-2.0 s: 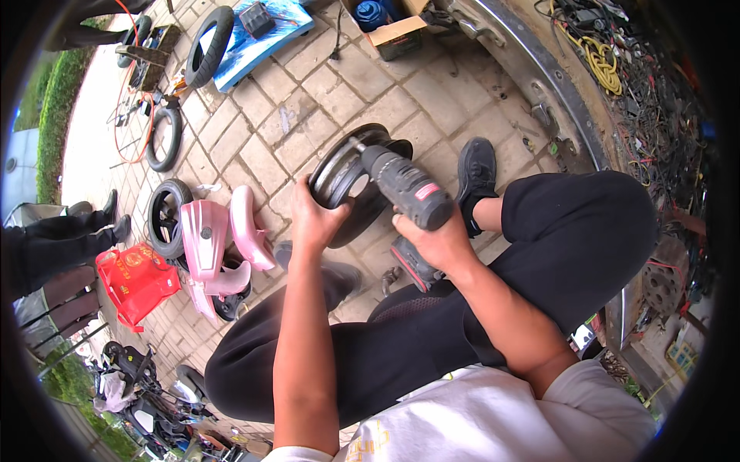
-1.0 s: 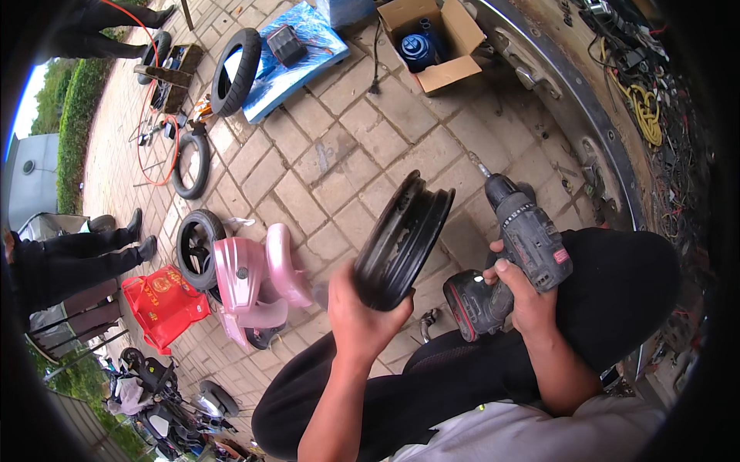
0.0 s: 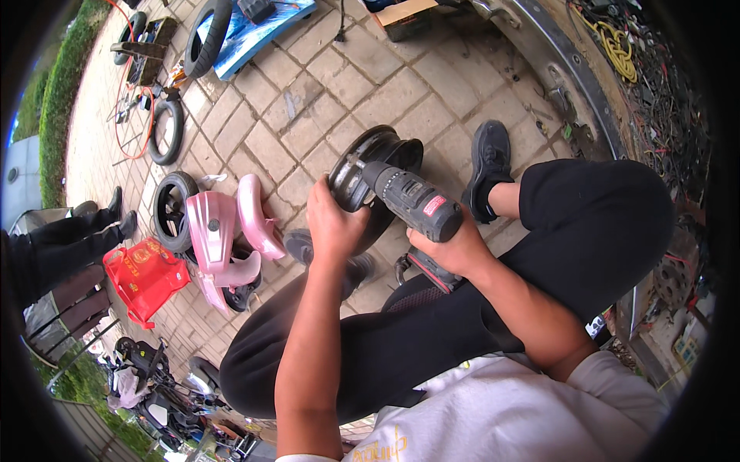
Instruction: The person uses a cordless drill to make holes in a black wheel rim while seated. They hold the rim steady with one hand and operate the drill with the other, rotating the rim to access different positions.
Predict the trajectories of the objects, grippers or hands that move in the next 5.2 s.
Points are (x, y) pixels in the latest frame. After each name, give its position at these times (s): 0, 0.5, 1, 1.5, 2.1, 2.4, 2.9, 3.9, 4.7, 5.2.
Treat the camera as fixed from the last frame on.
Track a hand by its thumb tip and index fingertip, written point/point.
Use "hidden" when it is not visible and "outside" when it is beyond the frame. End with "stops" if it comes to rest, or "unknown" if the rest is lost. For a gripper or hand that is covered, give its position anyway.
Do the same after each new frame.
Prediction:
grey cordless drill: (421, 216) (423, 214) (437, 207) (436, 207) (437, 209) (435, 211) (432, 206) (423, 207) stops
right hand: (412, 233)/(412, 192) (414, 226)/(417, 212) (421, 228)/(423, 201) (426, 223)/(426, 213) (427, 224)/(432, 214) (428, 227)/(431, 217) (420, 225)/(422, 202) (409, 225)/(412, 208) (410, 224)/(407, 214) (410, 228)/(408, 214)

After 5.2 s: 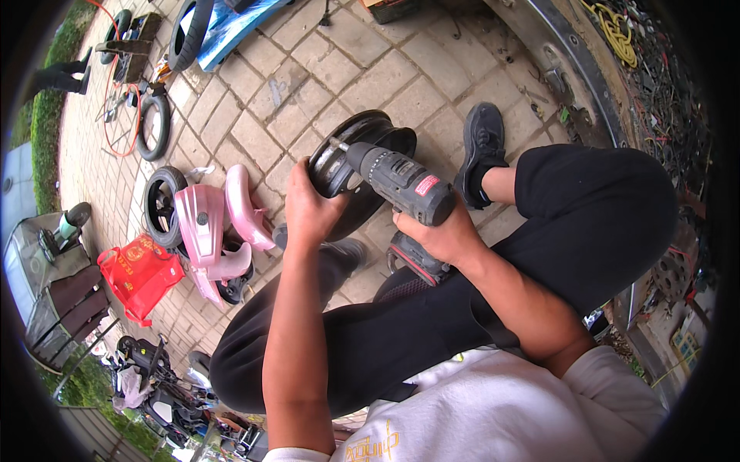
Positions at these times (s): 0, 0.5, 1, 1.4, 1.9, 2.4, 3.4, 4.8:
black metal wheel rim: (356, 173) (356, 174) (356, 173) (357, 173) (356, 173) (357, 173) (357, 173) (377, 176)
grey cordless drill: (410, 198) (407, 203) (411, 196) (414, 190) (411, 193) (416, 186) stops

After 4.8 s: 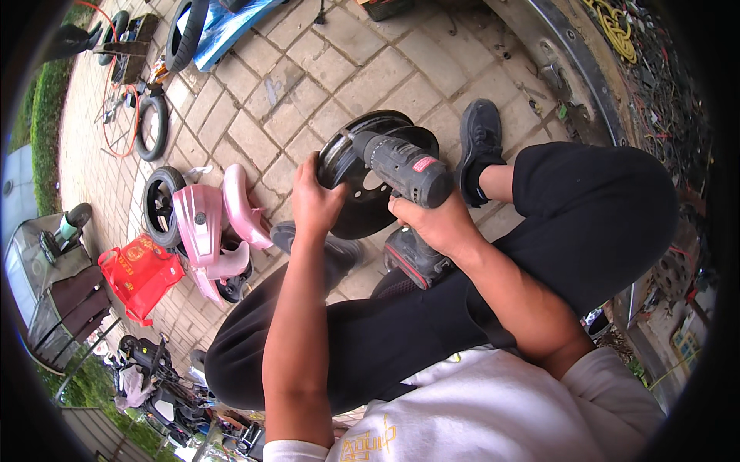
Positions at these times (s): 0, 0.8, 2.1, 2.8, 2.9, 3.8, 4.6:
black metal wheel rim: (372, 174) (374, 175) (372, 177) (376, 183) (376, 182) (350, 163) (348, 163)
grey cordless drill: (410, 182) (413, 184) (419, 183) (436, 176) (432, 178) (432, 178) (426, 177)
left hand: (342, 182)/(315, 153) (346, 182)/(319, 152) (345, 186)/(324, 150) (344, 191)/(328, 157) (345, 192)/(328, 157) (334, 186)/(300, 154) (332, 186)/(298, 155)
right hand: (396, 205)/(395, 194) (399, 205)/(400, 187) (412, 201)/(414, 194) (426, 197)/(428, 194) (423, 198)/(425, 195) (418, 199)/(421, 190) (409, 196)/(413, 190)

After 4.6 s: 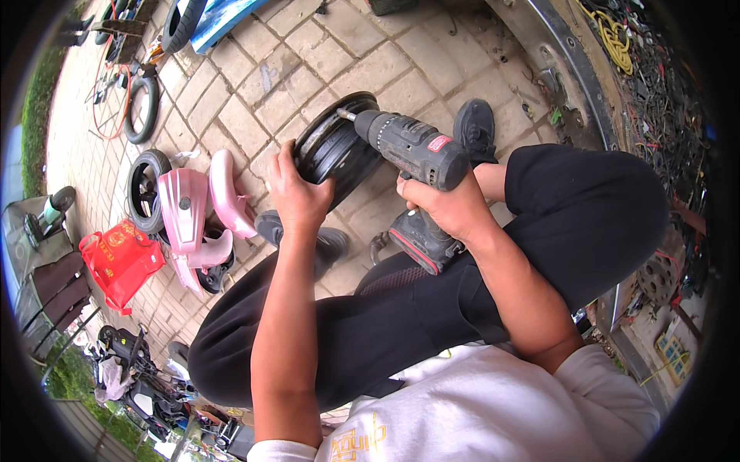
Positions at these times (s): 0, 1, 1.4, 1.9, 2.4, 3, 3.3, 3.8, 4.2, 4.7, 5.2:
grey cordless drill: (421, 167) (416, 176) (419, 178) (417, 177) (415, 180) (420, 161) (412, 168) (409, 164) (382, 187) (391, 174) (394, 170)
right hand: (404, 185)/(407, 181) (402, 199)/(404, 188) (403, 203)/(406, 192) (401, 198)/(404, 189) (401, 201)/(402, 192) (404, 180)/(404, 180) (401, 186)/(401, 185) (392, 185)/(396, 179) (372, 202)/(373, 170) (377, 193)/(379, 158) (380, 188)/(385, 176)

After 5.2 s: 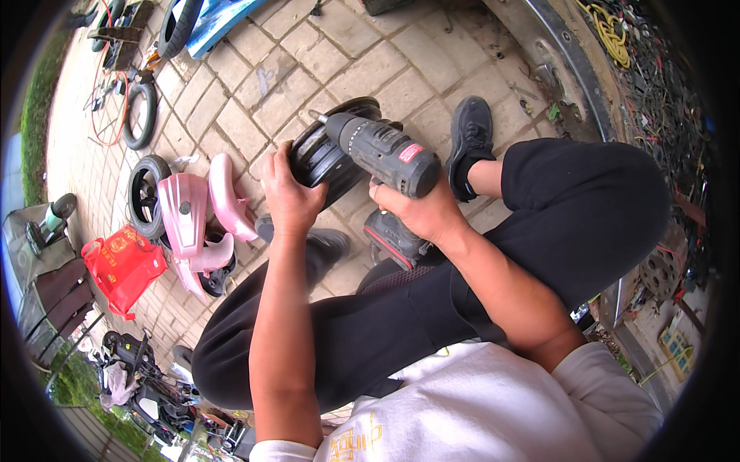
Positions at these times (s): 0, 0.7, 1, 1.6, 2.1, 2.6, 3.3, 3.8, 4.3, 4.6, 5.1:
black metal wheel rim: (339, 152) (333, 154) (331, 154) (329, 155) (325, 162) (351, 166) stops
grey cordless drill: (391, 170) (396, 173) (402, 168) (399, 166) (387, 180) (386, 183) (383, 184) (384, 188) (399, 176) (392, 180) (400, 174)
left hand: (315, 178)/(288, 142) (309, 175)/(280, 144) (307, 176)/(278, 144) (301, 178)/(272, 145) (303, 169)/(276, 135) (324, 164)/(303, 132) (323, 166)/(300, 133) stops
right hand: (378, 189)/(382, 176) (381, 193)/(385, 182) (385, 188)/(388, 179) (382, 187)/(387, 179) (376, 200)/(376, 160) (375, 202)/(377, 157) (374, 200)/(376, 148) (378, 206)/(373, 159) (387, 197)/(387, 152) (384, 199)/(382, 156) (393, 196)/(392, 177)

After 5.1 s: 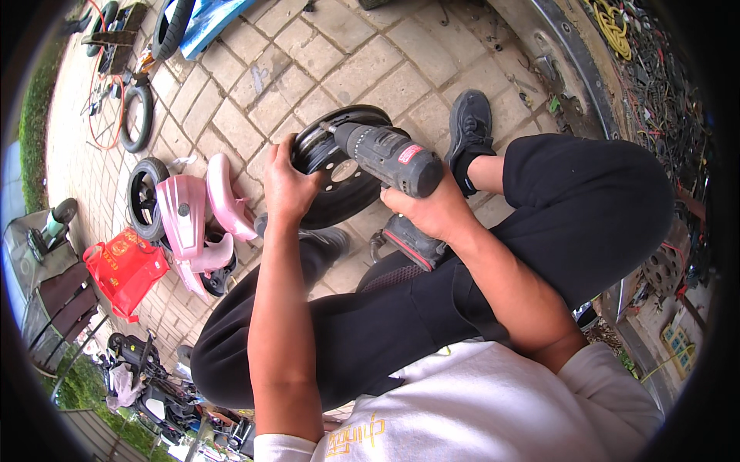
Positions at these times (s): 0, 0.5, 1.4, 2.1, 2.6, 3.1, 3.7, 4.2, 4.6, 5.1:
grey cordless drill: (397, 172) (404, 170) (415, 168) (413, 170) (399, 172) (400, 170) (393, 171) (405, 158) (409, 154) (409, 161)
left hand: (317, 169)/(295, 135) (320, 170)/(298, 135) (322, 171)/(298, 136) (323, 169)/(299, 136) (320, 168)/(298, 132) (314, 170)/(290, 137) (312, 171)/(288, 138) (323, 167)/(299, 137) (336, 161)/(312, 126) (347, 158)/(313, 130)
right hand: (389, 194)/(388, 175) (397, 189)/(399, 181) (401, 190)/(404, 179) (399, 194)/(400, 179) (389, 194)/(388, 144) (391, 190)/(392, 158) (383, 190)/(382, 153) (390, 172)/(391, 154) (389, 173)/(391, 155) (390, 183)/(393, 164)

